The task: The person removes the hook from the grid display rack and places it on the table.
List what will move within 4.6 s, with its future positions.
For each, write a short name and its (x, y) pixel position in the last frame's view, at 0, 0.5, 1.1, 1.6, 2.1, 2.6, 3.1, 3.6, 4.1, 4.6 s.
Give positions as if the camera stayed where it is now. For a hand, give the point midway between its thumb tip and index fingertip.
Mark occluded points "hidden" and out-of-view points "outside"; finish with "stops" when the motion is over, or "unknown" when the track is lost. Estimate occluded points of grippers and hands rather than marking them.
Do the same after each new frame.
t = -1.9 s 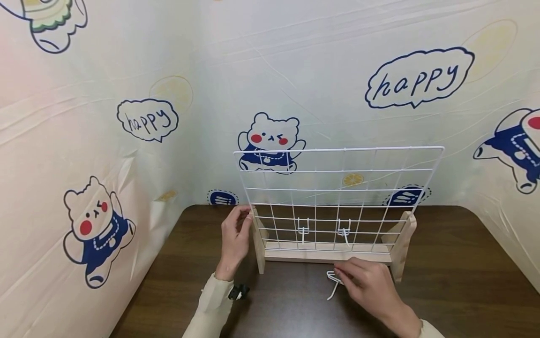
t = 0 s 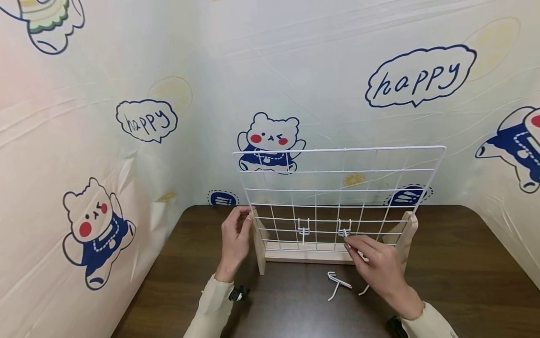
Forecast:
white metal hook: (344, 232) (345, 232) (343, 231) (346, 230) (338, 239) (331, 249) (324, 258) (317, 265) (313, 268) (311, 269)
right hand: (339, 244) (339, 243) (338, 239) (340, 239) (333, 249) (326, 259) (317, 266) (309, 271) (304, 275) (304, 277)

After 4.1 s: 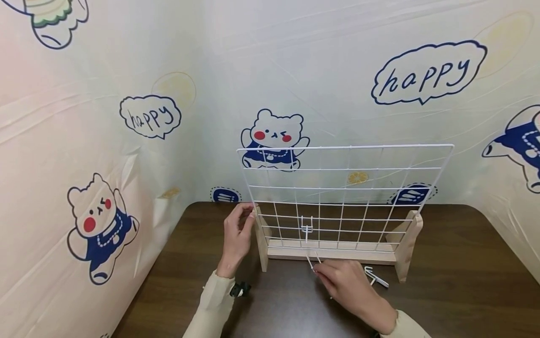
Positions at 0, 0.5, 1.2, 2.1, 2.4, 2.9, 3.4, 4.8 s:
white metal hook: (316, 266) (314, 268) (312, 268) (309, 270) (309, 269) (310, 272) (311, 274) (313, 280)
right hand: (307, 273) (307, 275) (308, 276) (305, 282) (305, 284) (306, 290) (305, 292) (297, 275)

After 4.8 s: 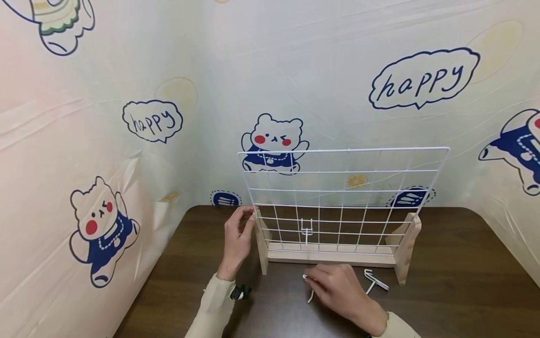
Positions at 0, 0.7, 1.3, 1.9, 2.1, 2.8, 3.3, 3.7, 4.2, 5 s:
white metal hook: (307, 231) (307, 231) (307, 231) (307, 231) (307, 231) (306, 232) (308, 231) (307, 226) (300, 237) (289, 260)
right hand: (297, 278) (299, 265) (301, 250) (297, 243) (296, 243) (296, 243) (297, 239) (297, 234) (290, 246) (279, 268)

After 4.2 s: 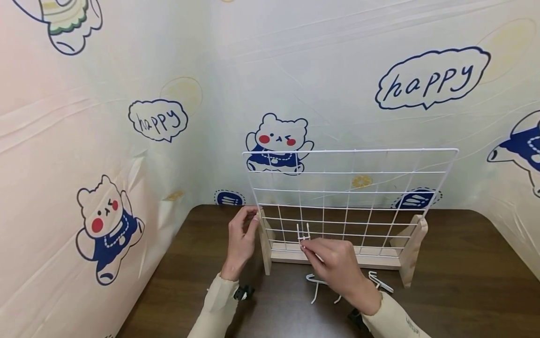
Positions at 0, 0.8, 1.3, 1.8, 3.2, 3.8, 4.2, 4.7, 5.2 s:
white metal hook: (304, 238) (293, 260) (291, 264) (288, 268) (286, 276) stops
right hand: (294, 247) (283, 269) (283, 274) (285, 281) (282, 288) (280, 294) (279, 297) stops

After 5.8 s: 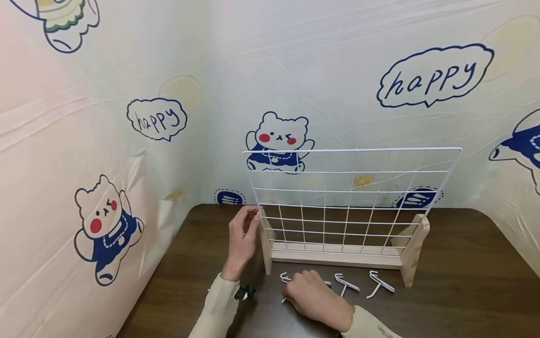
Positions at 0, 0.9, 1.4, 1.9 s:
right hand: (280, 299) (280, 304) (279, 297) (281, 285)

